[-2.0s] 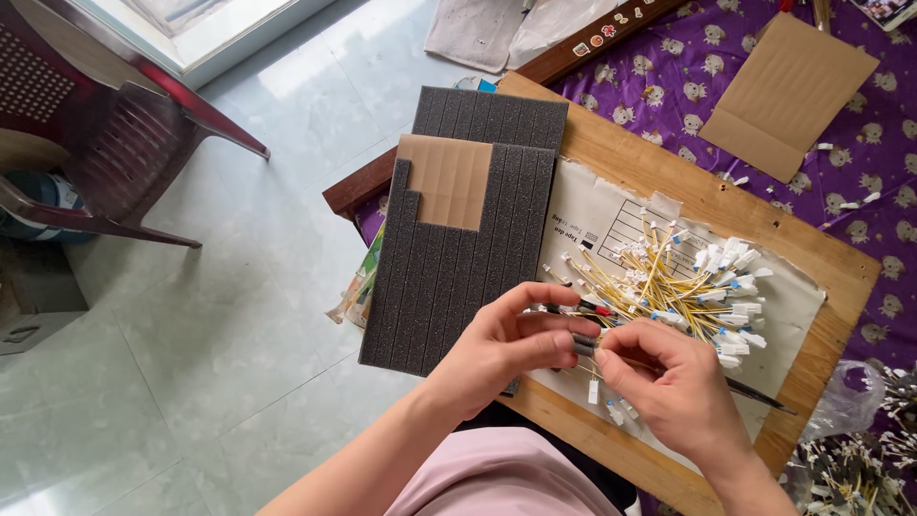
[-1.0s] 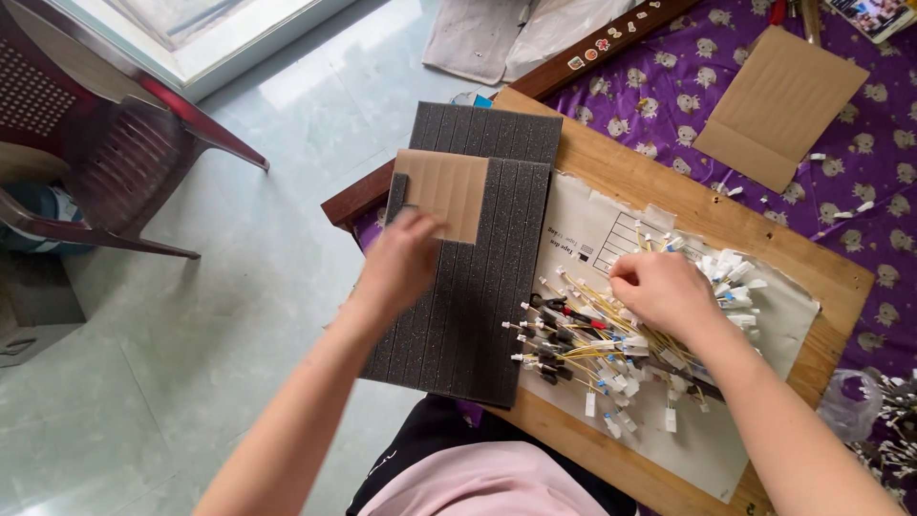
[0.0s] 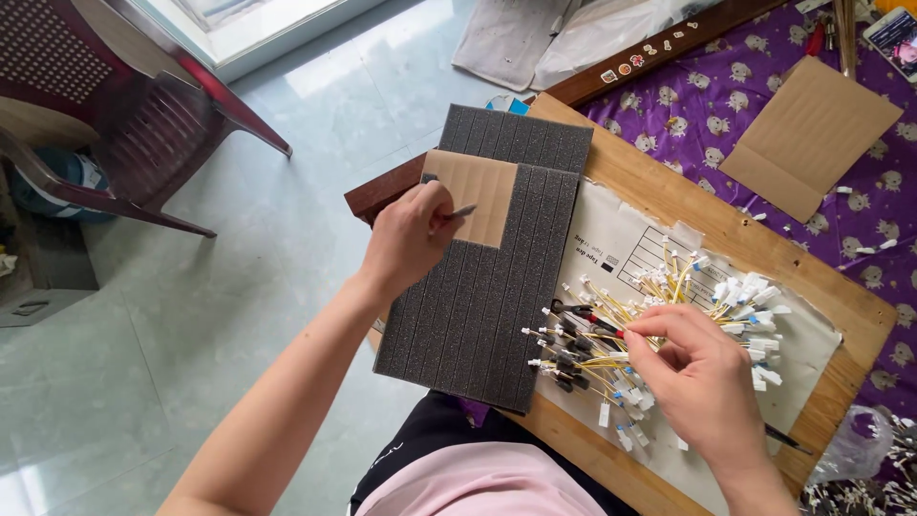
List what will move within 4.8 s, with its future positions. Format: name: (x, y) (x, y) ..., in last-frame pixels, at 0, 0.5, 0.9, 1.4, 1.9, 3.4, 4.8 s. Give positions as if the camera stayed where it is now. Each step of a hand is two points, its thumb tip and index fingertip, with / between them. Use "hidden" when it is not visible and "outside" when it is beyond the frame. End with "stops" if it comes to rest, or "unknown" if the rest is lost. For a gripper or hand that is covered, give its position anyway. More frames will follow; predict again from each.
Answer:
yellow wire with white connectors: (628, 331) (618, 330) (616, 331) (615, 332) (605, 349) hidden hidden
yellow wire with white connectors: hidden hidden hidden hidden hidden (677, 296) (624, 338)
small dark foam piece: (463, 212) (596, 338) (597, 333) (598, 327) (593, 331) hidden hidden
left hand: (458, 222)/(440, 218) (588, 352)/(577, 341) (592, 344)/(579, 341) (602, 327)/(572, 329) (559, 289)/(603, 326) (550, 328)/(555, 325) (545, 150)/(546, 162)
right hand: (631, 337)/(626, 340) (621, 343)/(618, 329) (618, 339)/(614, 333) (620, 342)/(619, 334) (613, 357)/(613, 357) (685, 318)/(671, 305) (626, 352)/(623, 341)

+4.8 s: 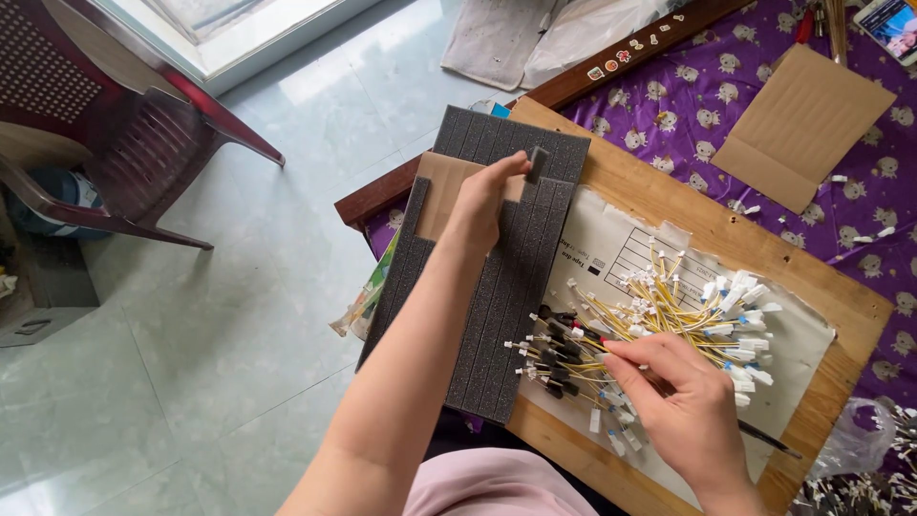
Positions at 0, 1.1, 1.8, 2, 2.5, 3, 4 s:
yellow wire with white connectors: (608, 348) (599, 333) (598, 331) (598, 334) (613, 335) (599, 359) (609, 360)
small dark foam piece: (536, 163) (583, 337) (582, 336) (583, 334) (590, 328) (581, 356) hidden
left hand: (524, 158)/(527, 169) (573, 350)/(556, 335) (576, 343)/(556, 338) (579, 340)/(556, 339) (566, 331)/(579, 362) (582, 373)/(591, 341) (572, 376)/(582, 371)
right hand: (610, 362)/(606, 351) (601, 344)/(589, 324) (602, 344)/(589, 323) (602, 344)/(589, 323) (618, 337)/(617, 335) (606, 366)/(603, 370) (665, 342)/(654, 338)

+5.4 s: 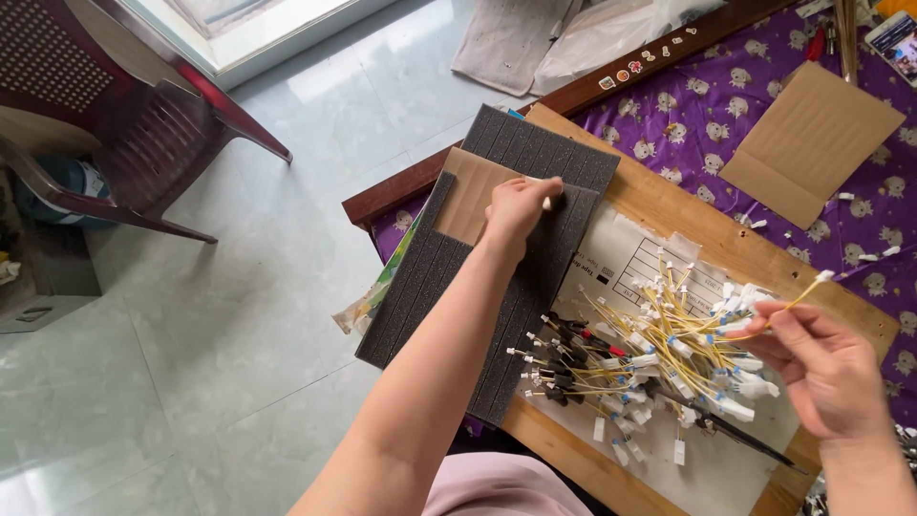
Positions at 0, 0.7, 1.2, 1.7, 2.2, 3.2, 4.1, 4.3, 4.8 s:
yellow wire with white connectors: (781, 311) (614, 343) (604, 343) (610, 348) (609, 350) (601, 382) (610, 386) hidden hidden
yellow wire with white connectors: hidden hidden hidden hidden hidden hidden hidden (673, 348) (715, 352)
small dark foam piece: (555, 201) (525, 255) (571, 353) (593, 345) (594, 343) (581, 369) hidden hidden hidden
left hand: (562, 182)/(560, 190) (517, 271)/(519, 254) (566, 358)/(560, 352) (593, 352)/(581, 351) (585, 343)/(568, 343) (552, 330)/(579, 325) (575, 386)/(595, 380) (537, 326)/(555, 321) (590, 212)/(575, 209)
right hand: (775, 318)/(759, 309) (623, 357)/(616, 352) (605, 357)/(600, 332) (609, 357)/(612, 350) (616, 350)/(616, 354) (605, 395)/(607, 400) (693, 341)/(677, 336) (673, 351)/(688, 366) (718, 358)/(701, 374)

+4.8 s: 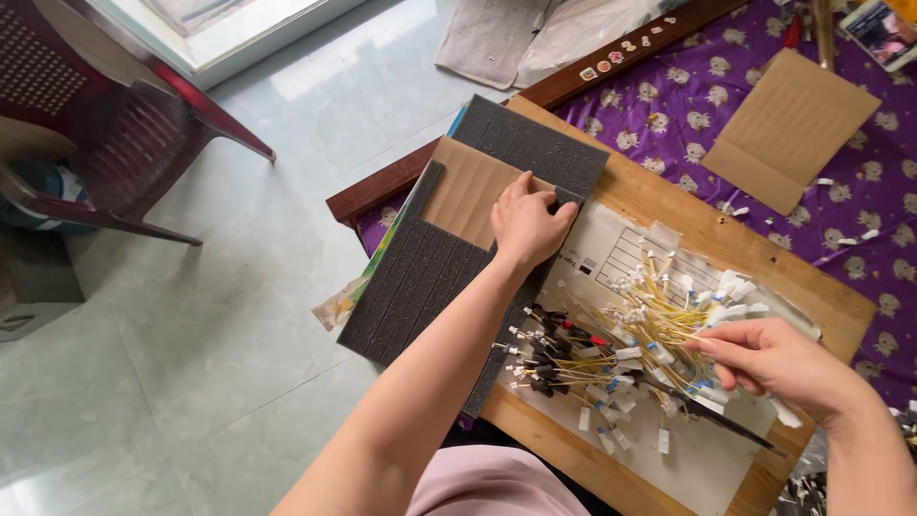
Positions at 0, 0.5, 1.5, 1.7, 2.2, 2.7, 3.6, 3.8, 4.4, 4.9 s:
yellow wire with white connectors: (698, 340) (708, 341) (596, 322) (582, 328) (592, 334) (592, 334) (585, 359) (584, 362) (570, 374) hidden
small dark foam piece: hidden (575, 162) (520, 303) (528, 312) (576, 335) (578, 329) (570, 347) (566, 354) hidden hidden
left hand: (572, 204)/(558, 202) (570, 171)/(568, 172) (516, 317)/(520, 306) (525, 329)/(525, 319) (579, 343)/(569, 347) (581, 333)/(566, 336) (545, 331)/(561, 304) (547, 344)/(564, 300) (554, 389)/(563, 374) (528, 269)/(533, 258)
right hand: (700, 346)/(685, 362) (713, 350)/(698, 364) (599, 327)/(597, 329) (585, 335)/(578, 332) (592, 343)/(588, 330) (597, 344)/(592, 339) (593, 372)/(590, 375) (586, 371)/(588, 381) (570, 382)/(569, 397) (615, 280)/(618, 279)

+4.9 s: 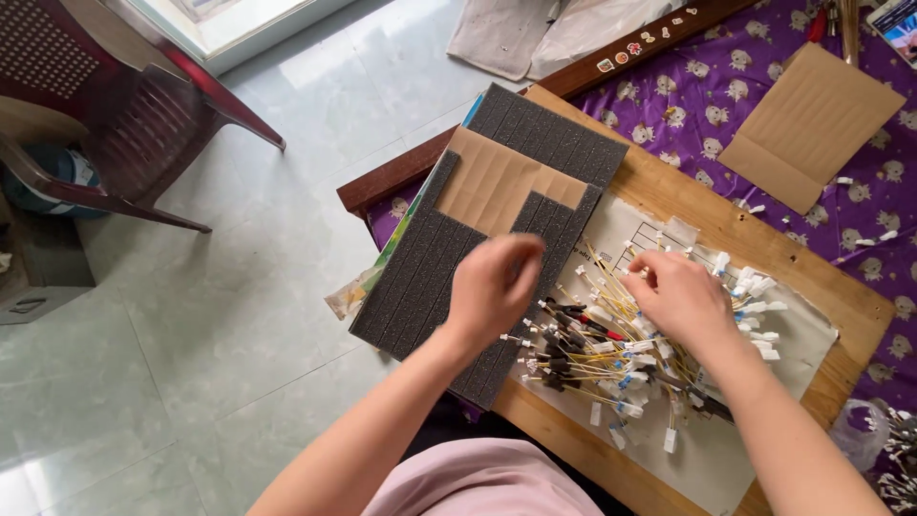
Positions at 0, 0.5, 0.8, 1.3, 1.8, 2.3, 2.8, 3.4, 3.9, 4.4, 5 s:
yellow wire with white connectors: hidden hidden hidden (611, 274) (698, 249) (624, 343) (613, 332) (610, 331) (624, 333) (612, 360) (594, 368)
small dark foam piece: hidden hidden hidden (628, 196) (535, 257) (515, 318) (566, 337) (595, 330) (607, 329) (591, 363) (576, 360)
left hand: (546, 262)/(552, 251) (612, 193)/(605, 200) (595, 194)/(594, 210) (621, 183)/(616, 188) (525, 283)/(523, 253) (506, 330)/(510, 318) (553, 345)/(553, 337) (591, 333)/(577, 337) (585, 348)/(592, 374) (587, 356)/(613, 345) (550, 326)/(583, 303)
right hand: (632, 276)/(634, 275) (646, 319)/(654, 325) (647, 321)/(659, 323) (614, 284)/(616, 282) (690, 272)/(689, 263) (631, 351)/(625, 351) (612, 343)/(611, 336) (609, 344)/(609, 338) (629, 336)/(626, 337) (617, 362)/(613, 368) (605, 380)/(598, 374)

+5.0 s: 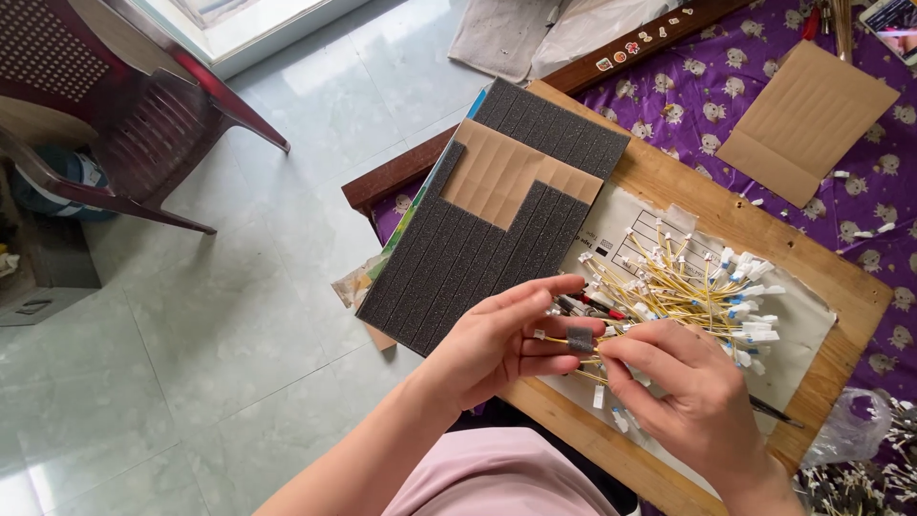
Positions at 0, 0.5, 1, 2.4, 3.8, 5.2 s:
yellow wire with white connectors: hidden hidden hidden (591, 298) (610, 314) (613, 346)
small dark foam piece: (580, 340) (581, 365) hidden hidden hidden hidden
small dark foam piece: hidden hidden hidden (543, 252) (594, 317) (598, 332)
left hand: (554, 307)/(586, 286) (586, 379)/(609, 314) (582, 342)/(596, 340) (536, 262)/(532, 241) (594, 322)/(584, 320) (571, 301)/(596, 296)
right hand: (608, 358)/(602, 352) (601, 369)/(599, 375) (708, 309)/(717, 319) (601, 308)/(593, 302) (615, 331)/(612, 316) (619, 354)/(619, 358)

